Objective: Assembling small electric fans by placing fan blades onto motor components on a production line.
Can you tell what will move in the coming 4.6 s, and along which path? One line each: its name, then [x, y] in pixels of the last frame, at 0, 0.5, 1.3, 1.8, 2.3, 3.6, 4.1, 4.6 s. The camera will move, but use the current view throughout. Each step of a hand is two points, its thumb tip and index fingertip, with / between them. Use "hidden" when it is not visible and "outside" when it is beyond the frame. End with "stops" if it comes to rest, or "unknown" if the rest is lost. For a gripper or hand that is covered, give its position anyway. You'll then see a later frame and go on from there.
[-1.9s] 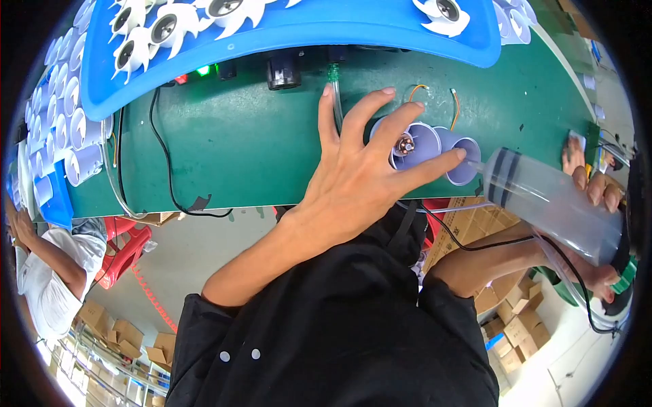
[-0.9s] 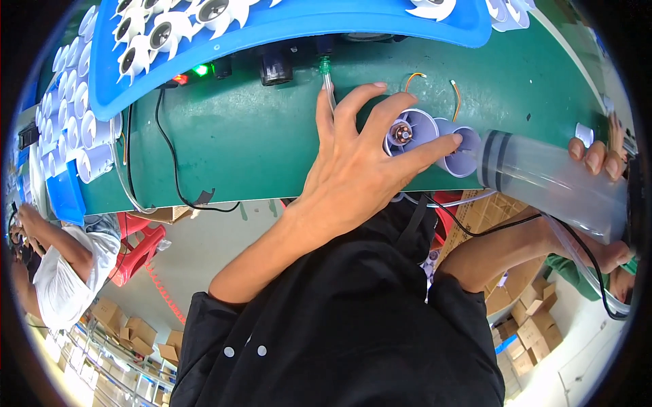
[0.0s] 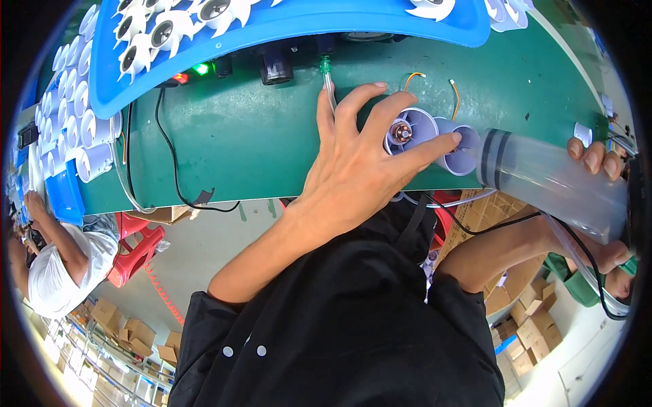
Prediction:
large glue syringe with green cap: [555, 183] [557, 184] [535, 129] [543, 139] stops
lavender fan motor housing: [411, 135] [411, 135] [360, 157] [359, 144] [362, 143] [368, 154] stops
white fan blade: hidden hidden outside outside outside [367, 152] stops

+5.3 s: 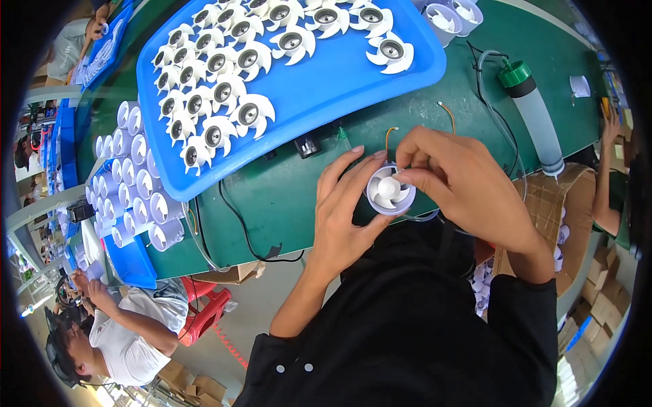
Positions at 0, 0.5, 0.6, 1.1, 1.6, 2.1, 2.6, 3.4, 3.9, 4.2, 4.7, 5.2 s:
lavender fan motor housing: [390, 190] [391, 192] [394, 193] [305, 211] [292, 203] [292, 203] [292, 203] [292, 203] [292, 203] [292, 203] [292, 203] [197, 251]
lavender fan motor housing: [458, 153] [458, 153] [458, 153] [458, 153] [458, 153] [408, 194] [406, 179] [409, 179] [409, 175] [385, 266] [273, 224] [189, 262]
white fan blade: [388, 189] [389, 193] [392, 192] [307, 210] [290, 205] stops
white fan blade: [291, 44] [291, 44] [291, 44] [291, 44] [347, 85] [411, 148] [433, 169] [408, 179] [408, 175] [357, 193] [273, 221] hidden
left hand: [389, 208]/[380, 160] [392, 210]/[384, 164] [395, 212]/[386, 165] [329, 220]/[284, 193] [453, 202]/[435, 142] [407, 206]/[390, 163] [410, 198]/[395, 152] [408, 201]/[396, 155] [409, 194]/[393, 152] [389, 288]/[376, 232] [310, 231]/[266, 184] [215, 267]/[169, 239]
right hand: [407, 174]/[411, 165] [407, 197]/[420, 195] [399, 202]/[423, 209] [404, 152]/[408, 142] [308, 58]/[308, 52] [443, 166]/[436, 170] [452, 153]/[449, 153] [421, 187]/[422, 176] [434, 139]/[456, 158] [431, 118]/[448, 129] [448, 112]/[459, 122] [444, 112]/[453, 122]

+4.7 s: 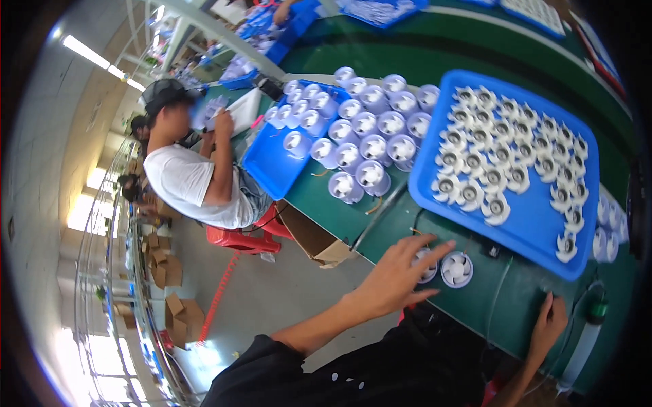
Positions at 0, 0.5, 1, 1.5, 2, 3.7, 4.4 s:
lavender fan motor housing: [456, 270] [379, 232] [281, 141] [274, 140] stops
lavender fan motor housing: [423, 265] [356, 228] [278, 161] [267, 156] stops
white fan blade: [424, 263] hidden hidden hidden [260, 157] [260, 157] hidden
left hand: [432, 289]/[451, 242] [373, 251]/[361, 200] [292, 148]/[278, 132] [296, 164]/[285, 147] [445, 340]/[450, 336] [475, 320]/[483, 302] [476, 325]/[485, 311]
right hand: [550, 297]/[548, 308] [549, 295]/[547, 305] [550, 291]/[547, 303] [554, 297]/[547, 309] [551, 291]/[544, 303] [558, 281]/[550, 296] [561, 282]/[550, 299]

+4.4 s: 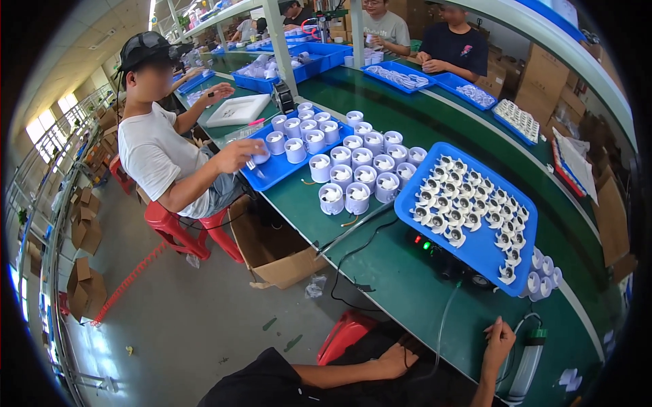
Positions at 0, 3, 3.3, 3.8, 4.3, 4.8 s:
right hand: [499, 318]/[488, 334] [481, 335]/[475, 348] [490, 330]/[482, 343] [485, 331]/[480, 341] [491, 326]/[481, 342] [493, 321]/[484, 343]

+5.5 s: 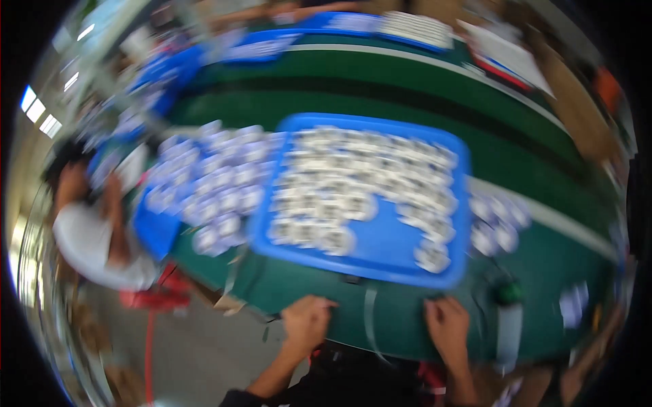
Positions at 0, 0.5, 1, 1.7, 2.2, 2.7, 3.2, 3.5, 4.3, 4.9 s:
large glue syringe with green cap: [508, 324] [508, 324] [508, 324] [508, 324] [553, 332] [486, 335] [462, 336] [457, 339] [461, 338] [506, 327]
lavender fan motor housing: hidden [576, 304] [570, 301] [398, 329] [406, 330] stops
lavender fan motor housing: hidden [588, 299] [583, 294] [426, 303] stops
lavender fan motor housing: hidden [580, 317] [571, 315] [434, 332] stops
left hand: [324, 300]/[332, 304] [308, 292]/[305, 300] [303, 290]/[311, 299] [399, 338]/[394, 298] [405, 345]/[406, 308] unknown
right hand: [430, 303]/[434, 310] [545, 321]/[552, 314] [576, 299]/[582, 295] [473, 325]/[494, 307] [555, 330]/[573, 298] [548, 353]/[541, 262] [525, 374]/[515, 278] [522, 386]/[510, 291] [521, 390]/[519, 290] [563, 378]/[557, 292]

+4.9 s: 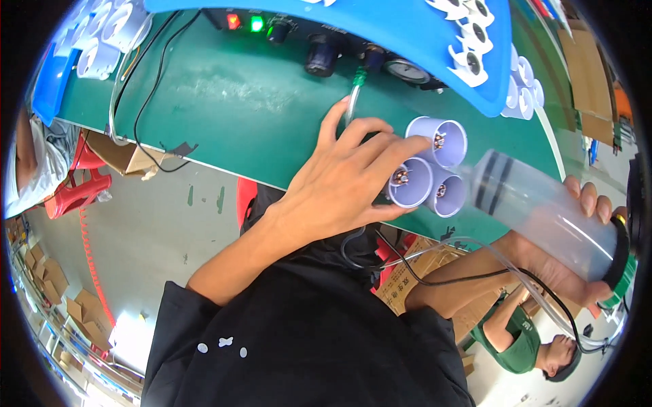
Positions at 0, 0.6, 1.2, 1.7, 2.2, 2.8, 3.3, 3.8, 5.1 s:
large glue syringe with green cap: [550, 219] [540, 183] [541, 185] [537, 239] [531, 236] [543, 251] [509, 218] [547, 194] [547, 194]
lavender fan motor housing: [407, 181] [406, 180] [406, 180] [403, 177] [405, 177] [401, 176] [364, 166] [364, 145] [359, 155]
white fan blade: outside outside outside outside outside outside outside outside [376, 164]
left hand: [399, 203]/[427, 153] [397, 203]/[437, 166] [398, 204]/[438, 166] [385, 213]/[433, 195] [389, 205]/[433, 195] [387, 205]/[432, 189] [391, 202]/[381, 128] [374, 172]/[369, 109] [357, 178]/[366, 115]
right hand: [592, 318]/[615, 207] [607, 265]/[603, 162] [607, 260]/[606, 162] [577, 324]/[599, 218] [574, 313]/[592, 206] [570, 336]/[599, 248] [501, 199]/[524, 194] outside [399, 165]/[407, 141]

